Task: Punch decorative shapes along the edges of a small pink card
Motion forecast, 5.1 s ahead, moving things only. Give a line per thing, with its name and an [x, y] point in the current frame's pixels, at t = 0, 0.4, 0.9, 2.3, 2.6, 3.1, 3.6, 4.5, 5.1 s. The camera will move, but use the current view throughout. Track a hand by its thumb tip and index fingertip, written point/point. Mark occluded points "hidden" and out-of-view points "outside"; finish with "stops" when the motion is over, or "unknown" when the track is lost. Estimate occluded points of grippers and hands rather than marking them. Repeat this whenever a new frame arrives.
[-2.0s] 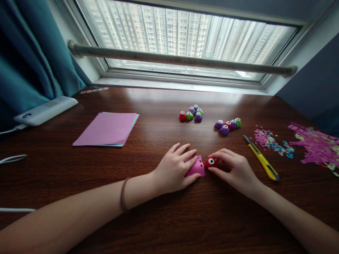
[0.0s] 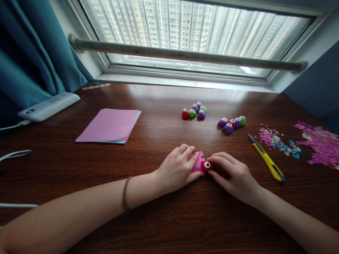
left hand: [203, 173]/[200, 154] [198, 166]/[202, 156] [199, 166]/[202, 155] [199, 166]/[203, 154] [199, 166]/[203, 154] [197, 166]/[202, 154] [199, 167]/[202, 154] stops

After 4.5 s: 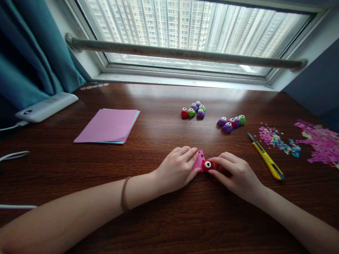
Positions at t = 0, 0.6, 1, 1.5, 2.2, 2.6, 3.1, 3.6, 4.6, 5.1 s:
small pink card: [199, 161] [199, 160] [200, 163] [191, 154] [192, 155] [192, 155] [191, 154] [199, 166] [201, 164] [201, 164]
red craft punch: [207, 166] [206, 166] [206, 166] hidden hidden hidden [207, 169] [206, 165] [209, 165] [214, 159]
left hand: [200, 169]/[202, 154] [200, 168]/[202, 154] [199, 167]/[205, 153] [201, 174]/[213, 163] [201, 177]/[212, 162] [200, 178]/[212, 163] [198, 173]/[211, 161] [197, 170]/[206, 154] [198, 172]/[205, 156] [197, 173]/[204, 157]
right hand: [213, 170]/[209, 165] [212, 171]/[208, 165] [212, 176]/[206, 164] [211, 178]/[210, 175] [215, 176]/[208, 170] [214, 176]/[207, 170] [213, 174]/[208, 169] [212, 172]/[205, 158] [214, 168]/[209, 164] [219, 162]/[216, 161]

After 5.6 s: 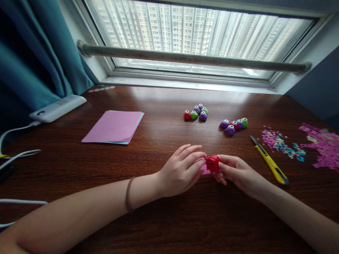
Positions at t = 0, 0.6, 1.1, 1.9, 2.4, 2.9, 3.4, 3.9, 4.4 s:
small pink card: [204, 167] [198, 161] [200, 163] [203, 165] [201, 165] [198, 165] [201, 166] stops
red craft punch: [213, 164] [210, 170] [213, 163] [227, 139] stops
left hand: [201, 171]/[206, 164] [202, 175]/[206, 173] [200, 175]/[203, 174] [196, 175]/[199, 171] [197, 166]/[199, 170] [203, 174]/[205, 175] [202, 172]/[205, 174] [199, 169]/[203, 172] [199, 172]/[201, 174]
right hand: [217, 164]/[211, 167] [213, 174]/[208, 175] [216, 166]/[211, 165] [227, 141]/[230, 138] [229, 141]/[232, 136] [209, 176]/[207, 176] [221, 158]/[221, 161] [322, 131]/[326, 126] [273, 130]/[272, 127]

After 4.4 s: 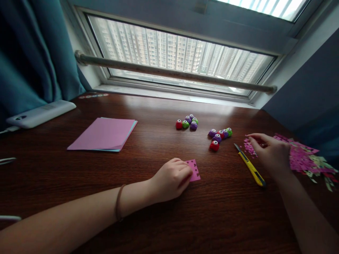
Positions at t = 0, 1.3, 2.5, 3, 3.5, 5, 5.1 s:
small pink card: [193, 171] [188, 166] stops
purple craft punch: [193, 126] [193, 126] [193, 126] [193, 125] [194, 139] [197, 161] [197, 161]
left hand: [190, 178]/[191, 179] [192, 186]/[192, 175] [191, 182]/[195, 169] [187, 172]/[180, 160] stops
right hand: [250, 139]/[250, 136] [215, 157]/[210, 151] [205, 161]/[197, 156] [193, 128]/[194, 121] [196, 142]/[196, 137] [199, 166]/[200, 156] [200, 165]/[200, 156]

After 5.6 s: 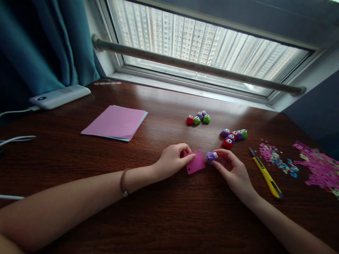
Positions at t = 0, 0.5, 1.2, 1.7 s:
small pink card: [195, 162] [197, 163] [196, 172] [196, 171]
purple craft punch: [211, 157] [212, 159] [205, 165] [205, 166]
left hand: [195, 156]/[190, 158] [199, 157]/[192, 158] [197, 163]/[189, 165] [195, 163]/[189, 164]
right hand: [213, 162]/[215, 153] [213, 166]/[216, 154] [209, 171]/[211, 158] [208, 172]/[209, 159]

